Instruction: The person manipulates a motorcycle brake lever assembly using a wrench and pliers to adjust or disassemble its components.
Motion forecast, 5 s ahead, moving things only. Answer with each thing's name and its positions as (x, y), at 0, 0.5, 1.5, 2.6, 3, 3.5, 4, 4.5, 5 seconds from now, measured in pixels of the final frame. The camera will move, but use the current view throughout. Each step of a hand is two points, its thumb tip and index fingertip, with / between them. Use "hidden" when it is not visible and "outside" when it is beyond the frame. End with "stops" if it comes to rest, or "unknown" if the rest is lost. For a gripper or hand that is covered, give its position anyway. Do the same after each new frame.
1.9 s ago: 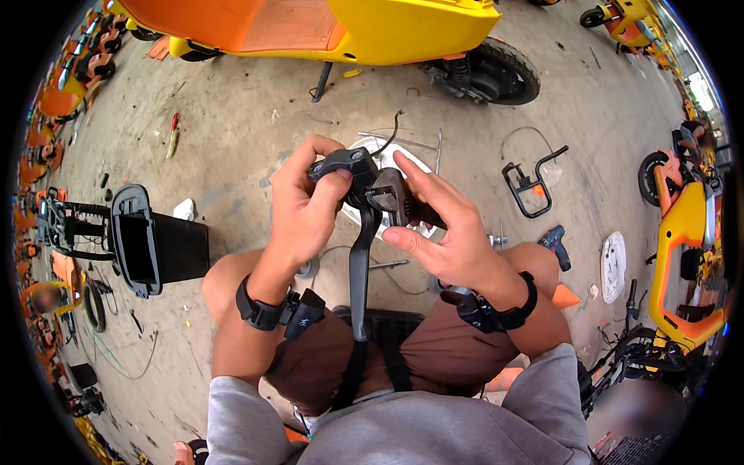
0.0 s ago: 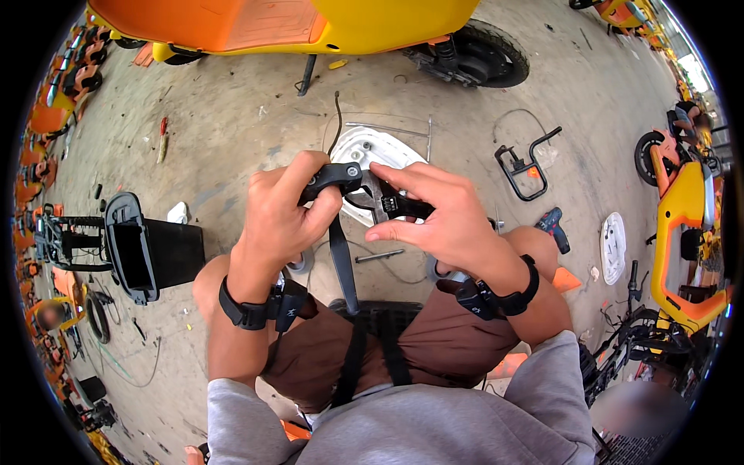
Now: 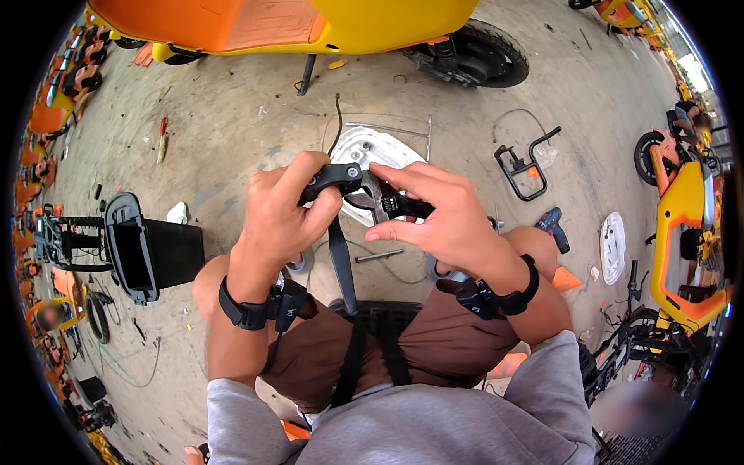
black brake lever assembly: (334, 207) (335, 211) (333, 213) (327, 211) (333, 222) (327, 217) (312, 194) (292, 195) (297, 208)
black adjustable wrench: (416, 208) (413, 209) (403, 208) (389, 197) (406, 197) (401, 203) (422, 203) (411, 187) (395, 207)
left hand: (319, 183)/(324, 170) (321, 180)/(322, 169) (318, 168)/(323, 167) (316, 163)/(323, 167) (331, 179)/(338, 185) (326, 172)/(334, 175) (292, 149)/(295, 152) (271, 153)/(271, 146) (283, 169)/(283, 154)
right hand: (374, 237)/(380, 171) (374, 239)/(378, 172) (374, 230)/(376, 175) (385, 212)/(371, 182) (404, 217)/(379, 210) (400, 232)/(373, 222) (415, 171)/(394, 176) (426, 198)/(405, 188) (410, 214)/(393, 199)

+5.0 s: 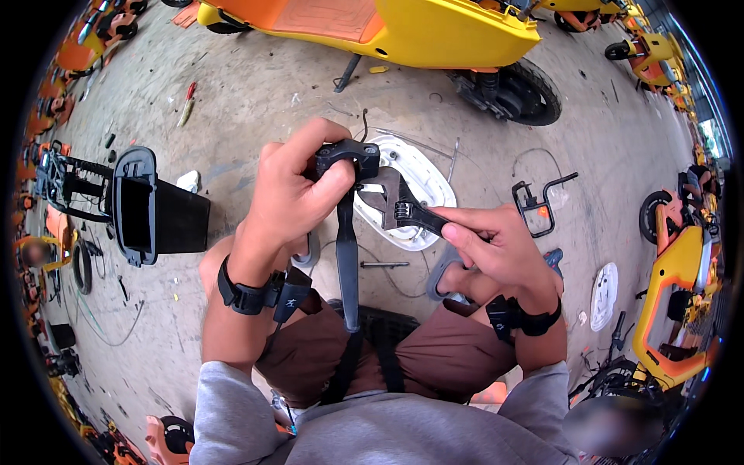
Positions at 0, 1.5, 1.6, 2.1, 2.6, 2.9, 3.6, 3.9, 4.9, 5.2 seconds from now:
black brake lever assembly: (346, 203) (348, 231) (351, 227) (358, 222) (393, 230) (398, 230) (406, 266) (394, 269) (388, 219) (389, 223)
black adjustable wrench: (435, 222) (449, 216) (453, 208) (456, 198) (469, 200) (475, 202) (479, 206) (495, 194) (504, 191) (485, 188)
left hand: (341, 162)/(343, 147) (366, 182)/(378, 187) (365, 179)/(376, 183) (368, 176)/(378, 181) (396, 188)/(403, 187) (401, 189)/(406, 189) (422, 248)/(436, 247) (412, 242)/(422, 248) (389, 174)/(396, 166) (386, 178)/(393, 168)
right hand: (448, 231)/(433, 214) (479, 247)/(476, 196) (491, 201)/(497, 172) (518, 178)/(516, 151) (508, 186)/(526, 143) (503, 184)/(514, 140) (490, 198)/(503, 154) (460, 204)/(460, 162) (535, 165)/(499, 178) (524, 162)/(483, 175)

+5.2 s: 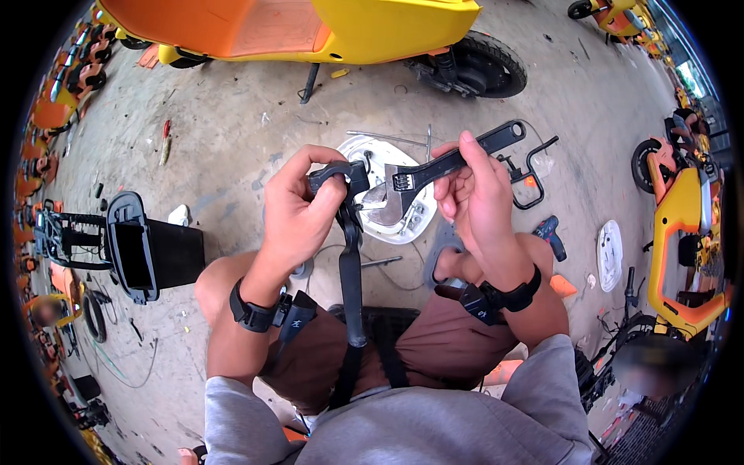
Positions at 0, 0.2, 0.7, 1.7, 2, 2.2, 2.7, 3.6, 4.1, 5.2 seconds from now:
black brake lever assembly: (349, 221) (346, 223) (344, 225) (334, 227) (333, 225) (334, 226) (337, 222) (343, 215) (339, 208) (323, 206)
black adjustable wrench: (439, 169) (431, 170) (414, 178) (428, 172) (436, 176) (441, 182) (441, 183) (442, 180) (443, 188) (421, 184)
left hand: (337, 179)/(343, 167) (332, 184)/(338, 169) (329, 194)/(337, 174) (316, 189)/(323, 168) (318, 181)/(330, 166) (322, 178)/(334, 166) (330, 175)/(338, 167) (334, 174)/(342, 167) (326, 166)/(334, 157) (306, 153)/(320, 145)
right hand: (474, 133)/(435, 156) (461, 138)/(428, 160) (435, 156)/(413, 171) (450, 148)/(416, 165) (461, 152)/(423, 165) (465, 163)/(428, 169) (470, 169)/(429, 173) (469, 155)/(439, 169) (462, 186)/(450, 171) (488, 191)/(441, 175)

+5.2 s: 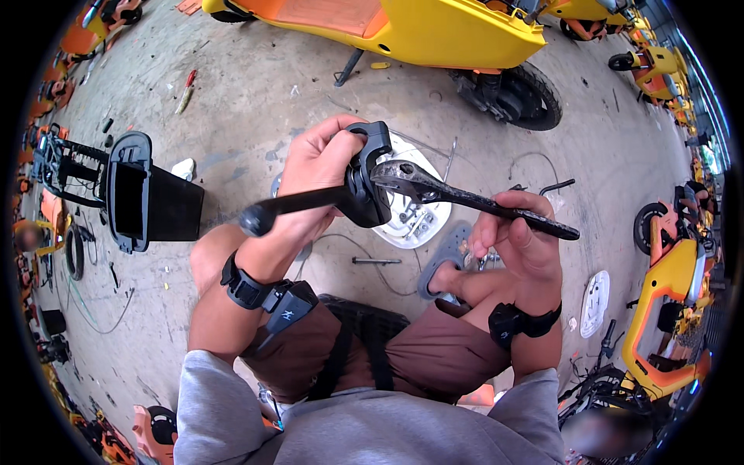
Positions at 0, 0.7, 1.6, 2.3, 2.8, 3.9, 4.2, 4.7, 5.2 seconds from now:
black brake lever assembly: (359, 195) (370, 214) (378, 214) (379, 220) (420, 217) (440, 215) (436, 219) (429, 215) (422, 216)
black adjustable wrench: (471, 200) (476, 193) (482, 186) (496, 206) (482, 210) (483, 211) (482, 214) (476, 218) (472, 218)
left hand: (356, 137)/(372, 133) (364, 161)/(373, 150) (376, 167)/(384, 159) (385, 177)/(391, 164) (392, 181)/(408, 165) (421, 200)/(418, 190) (418, 205)/(415, 194) (406, 203)/(404, 202) (405, 205)/(401, 203)
right hand: (534, 223)/(490, 195) (522, 176)/(497, 163) (540, 177)/(516, 167) (519, 169)/(498, 185) (455, 185)/(433, 193) (478, 168)/(452, 176) (470, 175)/(453, 185) (455, 183)/(444, 191) (449, 185)/(439, 193)

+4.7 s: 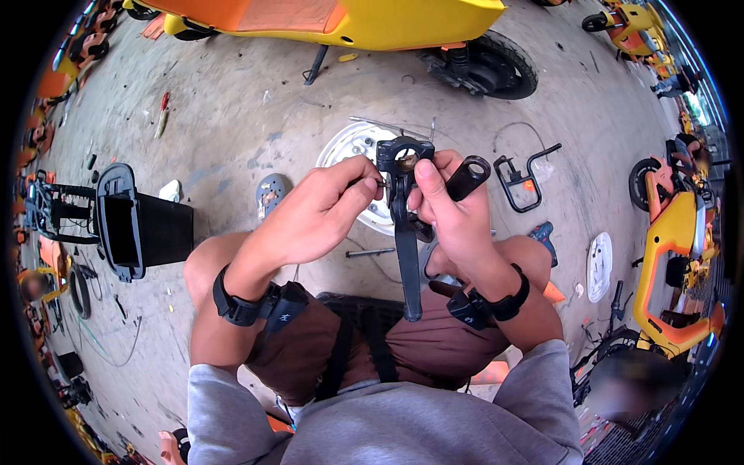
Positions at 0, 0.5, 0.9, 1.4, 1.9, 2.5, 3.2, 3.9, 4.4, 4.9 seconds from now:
black brake lever assembly: (401, 200) (393, 202) (384, 202) (378, 208) (368, 211) (372, 213) (382, 237) (383, 234) (384, 227) (389, 238)
black adjustable wrench: (451, 195) (446, 197) (436, 194) (428, 195) (483, 170) (460, 177) (464, 184) (468, 189) (471, 190) (466, 184)
left hand: (375, 191)/(374, 190) (374, 193)/(371, 192) (373, 179)/(366, 154) (366, 167)/(357, 163) (357, 169)/(349, 163) (364, 175)/(356, 166) (374, 201)/(376, 191) (370, 200)/(374, 192) (375, 192)/(373, 184) (381, 207)/(380, 198)
right hand: (422, 163)/(414, 173) (415, 166)/(408, 176) (401, 172)/(402, 188) (392, 174)/(385, 177) (549, 126)/(544, 159) (531, 127)/(526, 167) (519, 137)/(521, 176) (523, 138)/(526, 181) (534, 139)/(533, 187) (506, 132)/(515, 170)

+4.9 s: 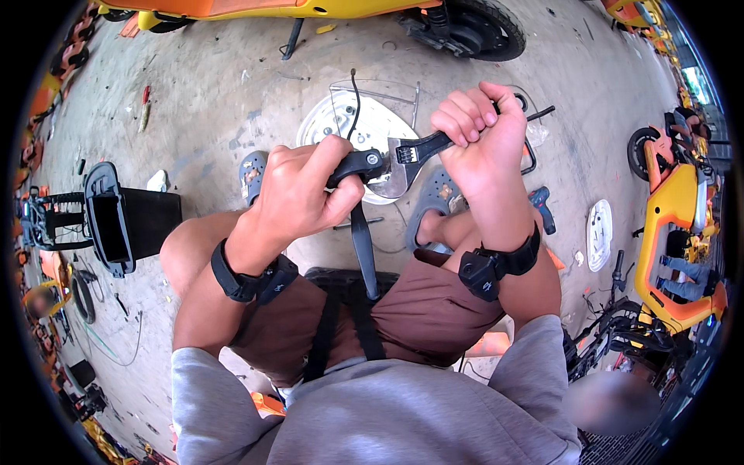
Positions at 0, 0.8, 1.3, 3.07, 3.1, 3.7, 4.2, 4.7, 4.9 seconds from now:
black brake lever assembly: (355, 203) (350, 190) (342, 189) (380, 164) (378, 164) (362, 167) (355, 162) (333, 145) (330, 144)
black adjustable wrench: (441, 141) (448, 144) (440, 143) (437, 133) (437, 133) (416, 144) (409, 148) (435, 146) (457, 136)
left hand: (344, 171)/(342, 160) (333, 148)/(333, 145) (322, 141)/(330, 142) (356, 150)/(345, 119) (356, 151)/(341, 114) (351, 124)/(348, 99) (355, 120)/(334, 132) (314, 108)/(305, 116) (310, 111)/(299, 117)
right hand: (482, 82)/(496, 123) (514, 87)/(512, 140) (492, 81)/(453, 111) (410, 96)/(385, 110) (408, 96)/(384, 110) (377, 112)/(367, 118) (373, 114)/(365, 117) (466, 82)/(428, 118) (545, 88)/(531, 133)

